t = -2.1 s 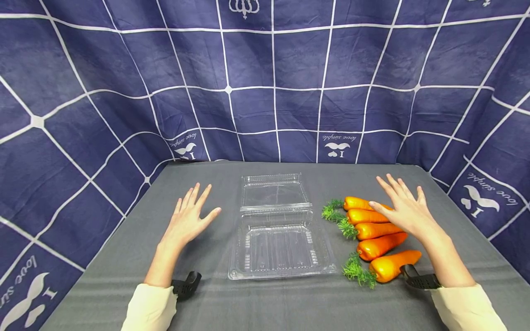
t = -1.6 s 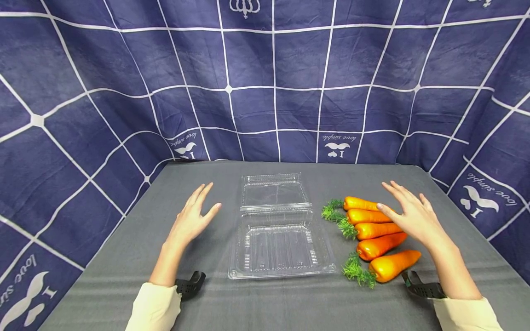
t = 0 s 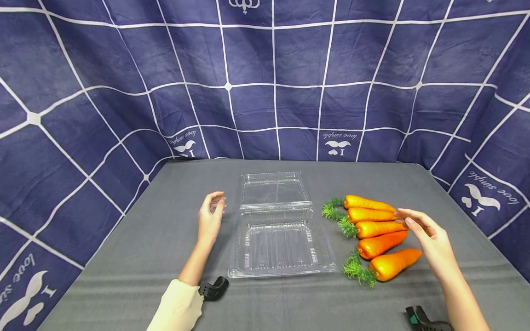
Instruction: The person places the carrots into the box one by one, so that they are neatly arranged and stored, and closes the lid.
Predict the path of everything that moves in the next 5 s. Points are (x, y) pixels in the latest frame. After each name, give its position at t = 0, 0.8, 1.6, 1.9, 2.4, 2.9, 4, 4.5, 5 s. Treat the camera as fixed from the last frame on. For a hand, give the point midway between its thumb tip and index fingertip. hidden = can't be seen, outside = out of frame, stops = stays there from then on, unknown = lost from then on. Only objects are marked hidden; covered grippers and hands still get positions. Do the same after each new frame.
orange carrot with green top: (393, 264) (393, 264) (393, 264) (393, 264) (392, 264) (393, 265) (400, 259) (397, 252) (388, 249)
left hand: (218, 198) (221, 203) (238, 208) (240, 209) stops
right hand: (405, 218) (404, 235) (398, 255) (396, 262) (393, 266) (393, 269) (398, 262) (397, 256) (390, 254)

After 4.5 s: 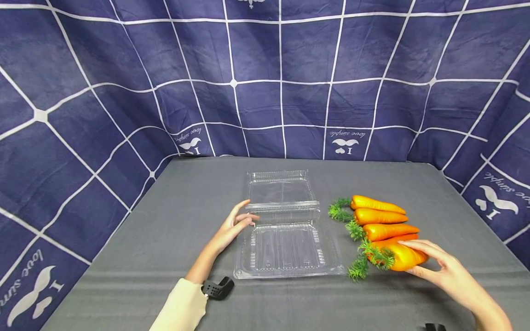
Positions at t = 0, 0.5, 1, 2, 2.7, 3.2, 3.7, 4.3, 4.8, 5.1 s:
orange carrot with green top: (406, 257) (397, 253) (385, 240) (353, 222) (321, 221) (309, 219) (302, 217) (294, 223) (289, 229) (288, 229)
right hand: (406, 260) (399, 258) (384, 246) (353, 225) (318, 225) (305, 222) (297, 218) (287, 226) (281, 232) (281, 233)

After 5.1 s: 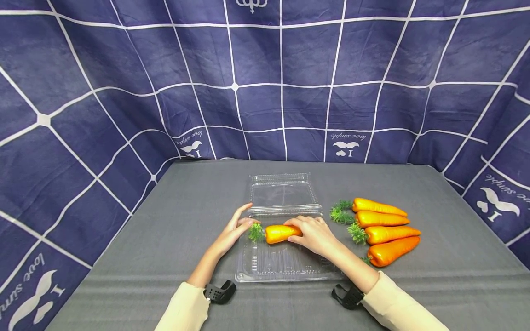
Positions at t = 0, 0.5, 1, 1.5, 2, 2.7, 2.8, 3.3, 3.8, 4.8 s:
right hand: (283, 235) (285, 234) (288, 233) (288, 236) (291, 230) (306, 226) (308, 228) (332, 234) (370, 236) (395, 243)

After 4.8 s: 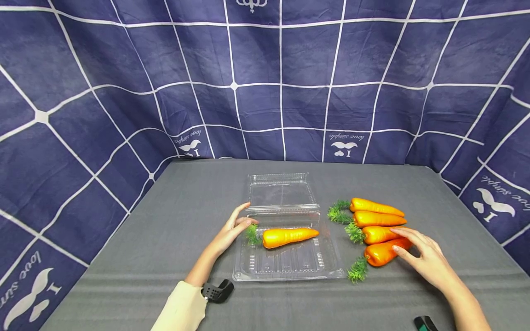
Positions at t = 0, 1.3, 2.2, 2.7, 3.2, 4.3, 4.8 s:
darker red-orange carrot with green top: (388, 250) (388, 252) (387, 255) (387, 255) (390, 251) (396, 241) (389, 238)
right hand: (392, 243) (384, 258) (390, 260) (390, 261) (392, 257) (400, 247) (392, 243)

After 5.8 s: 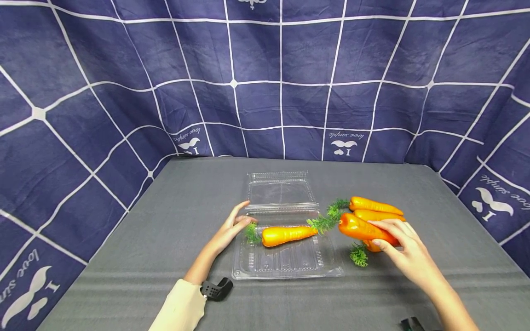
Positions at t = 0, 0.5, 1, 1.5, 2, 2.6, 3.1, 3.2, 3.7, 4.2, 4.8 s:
darker red-orange carrot with green top: (368, 231) (347, 227) (325, 223) (311, 223) (299, 227) (291, 238) stops
right hand: (372, 236) (349, 232) (327, 228) (311, 227) (296, 232) (288, 241) (285, 242) (285, 242) (287, 246) (289, 243) (297, 231)

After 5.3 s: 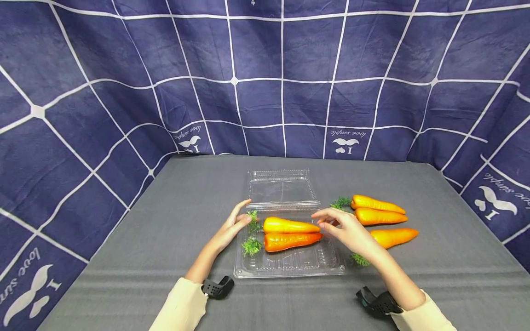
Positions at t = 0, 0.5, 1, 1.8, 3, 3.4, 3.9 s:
right hand: (314, 223) (340, 221) (371, 219) (389, 225) (388, 236) (388, 240) (388, 242)

